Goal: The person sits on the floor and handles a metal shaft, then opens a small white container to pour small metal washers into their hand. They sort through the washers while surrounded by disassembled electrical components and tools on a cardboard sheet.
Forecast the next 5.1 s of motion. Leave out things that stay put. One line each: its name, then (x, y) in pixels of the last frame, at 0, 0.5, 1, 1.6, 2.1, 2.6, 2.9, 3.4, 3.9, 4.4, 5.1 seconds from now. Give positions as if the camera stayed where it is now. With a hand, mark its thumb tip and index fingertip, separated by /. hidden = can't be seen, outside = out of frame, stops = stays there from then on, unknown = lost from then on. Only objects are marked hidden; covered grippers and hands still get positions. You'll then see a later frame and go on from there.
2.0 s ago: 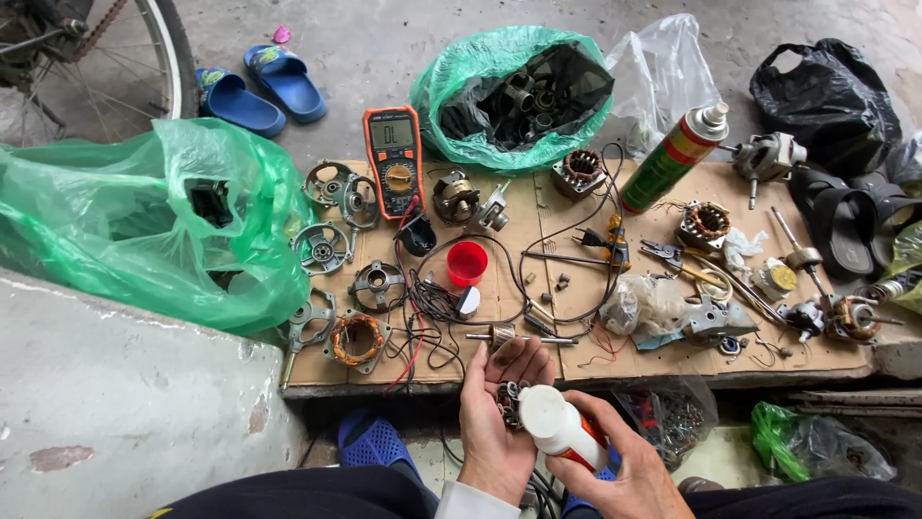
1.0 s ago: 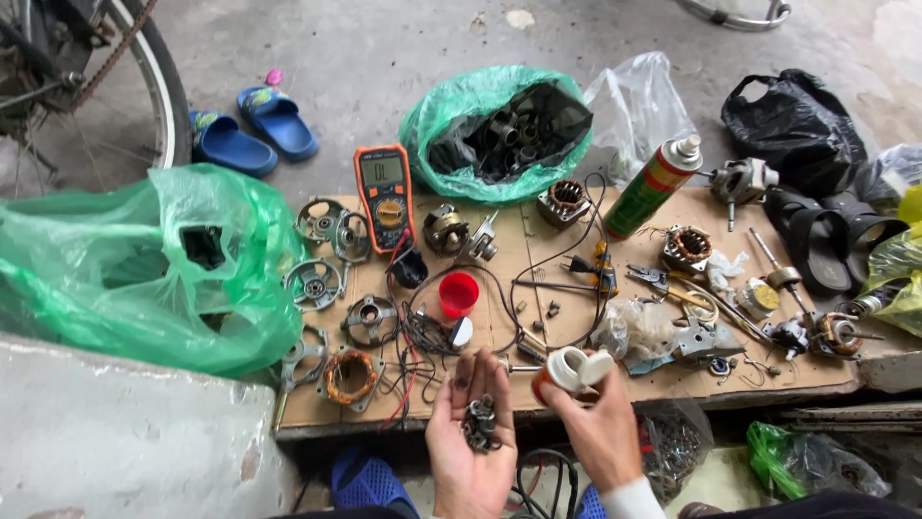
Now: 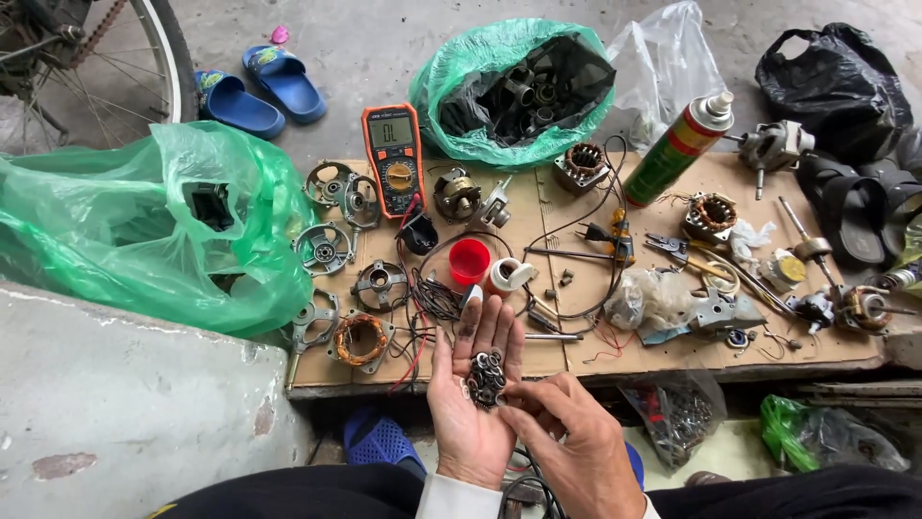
pile of small metal washers: (486, 381) (490, 385) (460, 375) (454, 361) (512, 389) (513, 395) (514, 395) (514, 395) (512, 387) (509, 391) (460, 367)
left hand: (437, 333)/(478, 304) (441, 337)/(486, 308) (404, 335)/(444, 301) (398, 322)/(440, 289) (457, 335)/(519, 306) (460, 341)/(524, 312) (458, 342)/(522, 312) (460, 342)/(526, 313) (464, 343)/(532, 317) (459, 343)/(522, 316) (402, 329)/(454, 289)
right hand: (503, 415)/(502, 393) (516, 405)/(513, 399) (573, 365)/(575, 372) (543, 355)/(548, 349) (536, 412)/(533, 394) (532, 412)/(526, 398) (547, 407)/(536, 402) (529, 420)/(518, 405) (507, 420)/(514, 406) (524, 400)/(516, 399) (564, 352)/(562, 354)

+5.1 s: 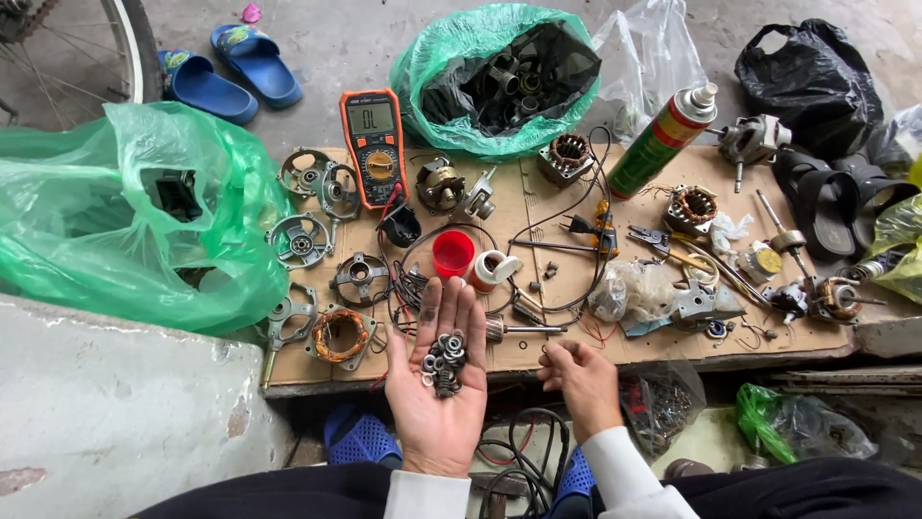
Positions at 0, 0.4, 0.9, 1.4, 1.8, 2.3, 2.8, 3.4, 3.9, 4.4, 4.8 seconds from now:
pile of small metal washers: (444, 363) (453, 366) (473, 369) (482, 376) (487, 378) (486, 374) (491, 383) (496, 383) stops
small dark washer: (545, 349) (525, 342) stops
left hand: (383, 325)/(437, 283) (396, 327)/(449, 289) (417, 325)/(472, 289) (436, 329)/(487, 292) (439, 331)/(490, 295) (443, 332)/(495, 298) (449, 333)/(503, 299) (455, 333)/(508, 303) stops
right hand: (549, 346)/(547, 348) (534, 338)/(526, 341) (531, 398)/(525, 381) (498, 420)/(492, 393) (506, 411)/(500, 397) (482, 423)/(480, 403) (507, 383)/(514, 358) (533, 348)/(519, 352) (545, 348)/(533, 342) (534, 360)/(530, 342) (530, 392)/(526, 368)

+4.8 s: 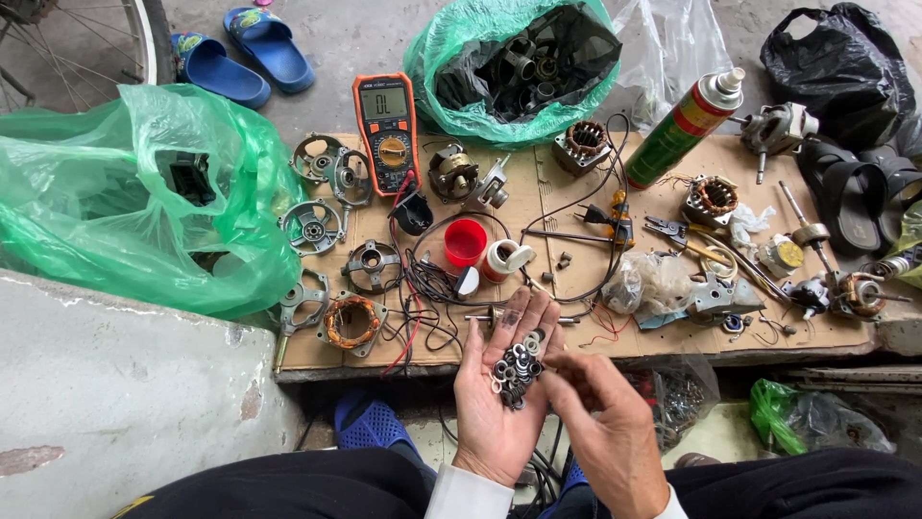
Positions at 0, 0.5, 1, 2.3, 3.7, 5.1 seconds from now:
pile of small metal washers: (516, 372) (514, 374) (514, 373) (458, 349) (498, 366) (503, 368)
left hand: (474, 321)/(527, 295) (472, 323)/(528, 295) (473, 324)/(524, 297) (415, 308)/(452, 271) (458, 320)/(506, 290) (462, 318)/(513, 292)
right hand: (546, 383)/(542, 359) (538, 381)/(537, 365) (548, 370)/(541, 369) (553, 333)/(540, 347) (519, 365)/(522, 363) (533, 361)/(526, 365)

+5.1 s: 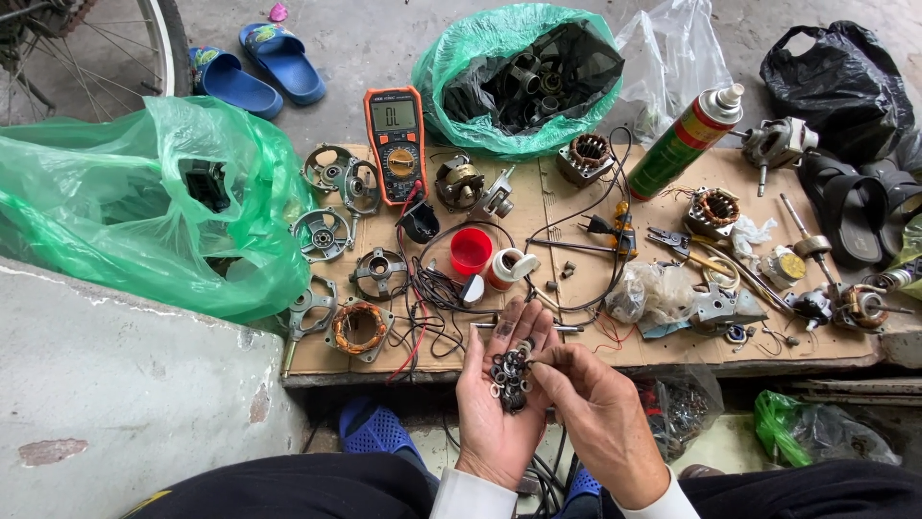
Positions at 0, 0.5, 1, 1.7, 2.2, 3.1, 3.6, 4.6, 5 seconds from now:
pile of small metal washers: (510, 376) (500, 372) (461, 356) (478, 354) (517, 378) (530, 396) (526, 386) (486, 359) (491, 365)
small dark washer: (529, 363) (558, 365) (552, 351) (556, 345) hidden hidden hidden (547, 343) (547, 343)
left hand: (471, 327)/(520, 302) (458, 323)/(507, 296) (417, 315)/(459, 281) (436, 312)/(478, 283) (481, 325)/(531, 302) (494, 330)/(558, 315) (488, 329)/(544, 313) (440, 317)/(489, 285) (443, 319)/(500, 288)
right hand: (540, 370)/(533, 374) (567, 365)/(573, 369) (549, 351)/(550, 350) (561, 342)/(560, 339) (544, 340)/(531, 331) (528, 376)/(522, 363) (545, 357)/(545, 364) (595, 358)/(593, 344) (498, 410)/(506, 384)

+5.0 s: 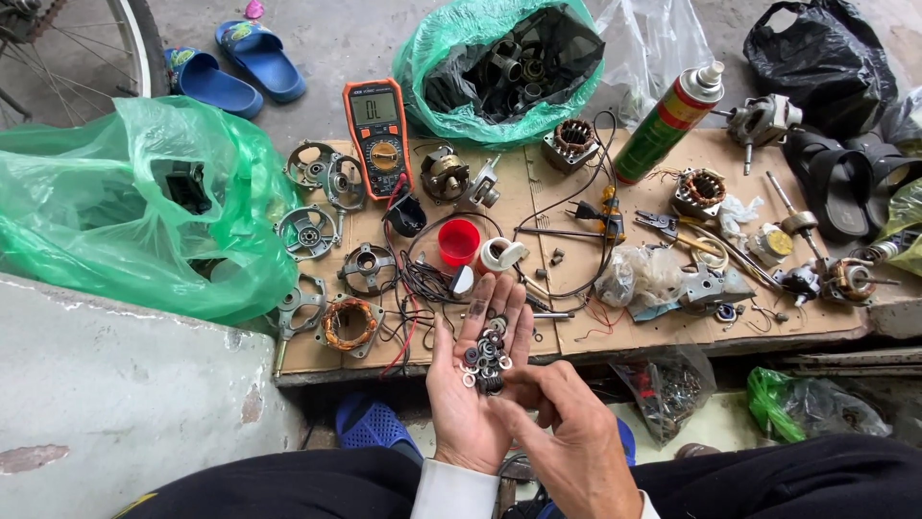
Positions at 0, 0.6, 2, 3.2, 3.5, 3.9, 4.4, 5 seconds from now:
pile of small metal washers: (486, 360) (493, 366) (503, 364) (503, 368) (504, 367) (506, 367) (506, 366) (487, 360)
small dark washer: hidden hidden hidden hidden hidden (516, 383) (526, 385) (565, 359)
left hand: (435, 316)/(491, 283) (449, 318)/(504, 286) (457, 319)/(515, 290) (459, 321)/(513, 291) (457, 321)/(518, 292) (457, 320)/(521, 294) (459, 320)/(521, 296) (436, 316)/(495, 285)
right hand: (494, 405)/(501, 378) (518, 332)/(519, 301) (513, 411)/(505, 387) (529, 399)/(521, 402) (522, 406)/(513, 386) (524, 405)/(518, 378) (536, 391)/(527, 397) (570, 369)/(569, 355)

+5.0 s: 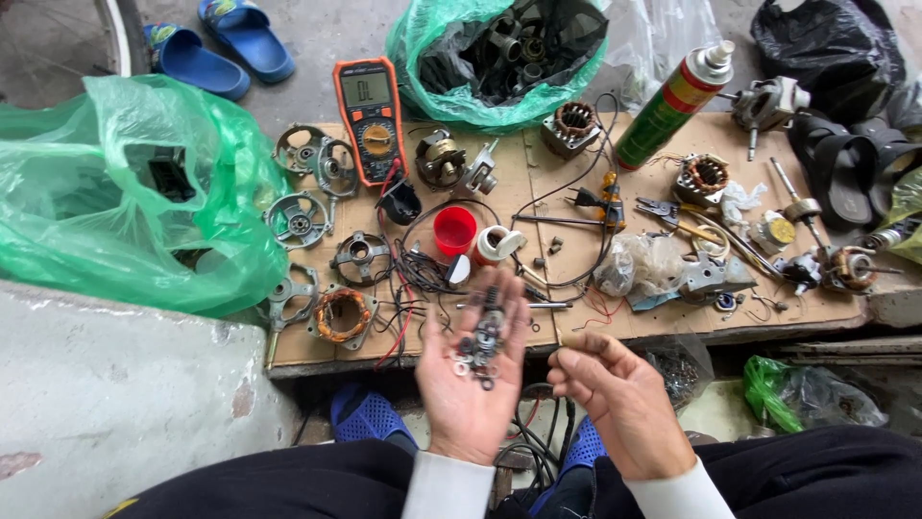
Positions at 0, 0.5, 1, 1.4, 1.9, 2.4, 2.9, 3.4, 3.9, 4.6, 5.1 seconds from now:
pile of small metal washers: (480, 350) (451, 335) (457, 335) (458, 338) (460, 337) (476, 343) (479, 344) (485, 347) (489, 352) stops
small dark washer: (559, 350) (546, 320) (545, 322) (546, 320) (537, 317) (537, 317) (537, 317) hidden hidden hidden hidden
left hand: (427, 306)/(488, 274) (397, 297)/(455, 258) (403, 296)/(461, 261) (405, 298)/(462, 264) (406, 296)/(465, 261) (412, 299)/(484, 266) (417, 304)/(489, 271) (428, 306)/(500, 273) (447, 306)/(512, 278) (445, 305)/(507, 275) (445, 304)/(501, 270)
right hand: (565, 358)/(564, 344) (544, 323)/(542, 323) (547, 330)/(548, 325) (548, 324)/(546, 324) (563, 311)/(554, 308) (486, 398)/(482, 368) (507, 384)/(505, 382) (494, 367)/(500, 352) (487, 359)/(484, 343) (509, 358)/(505, 349) (525, 353)/(508, 334)

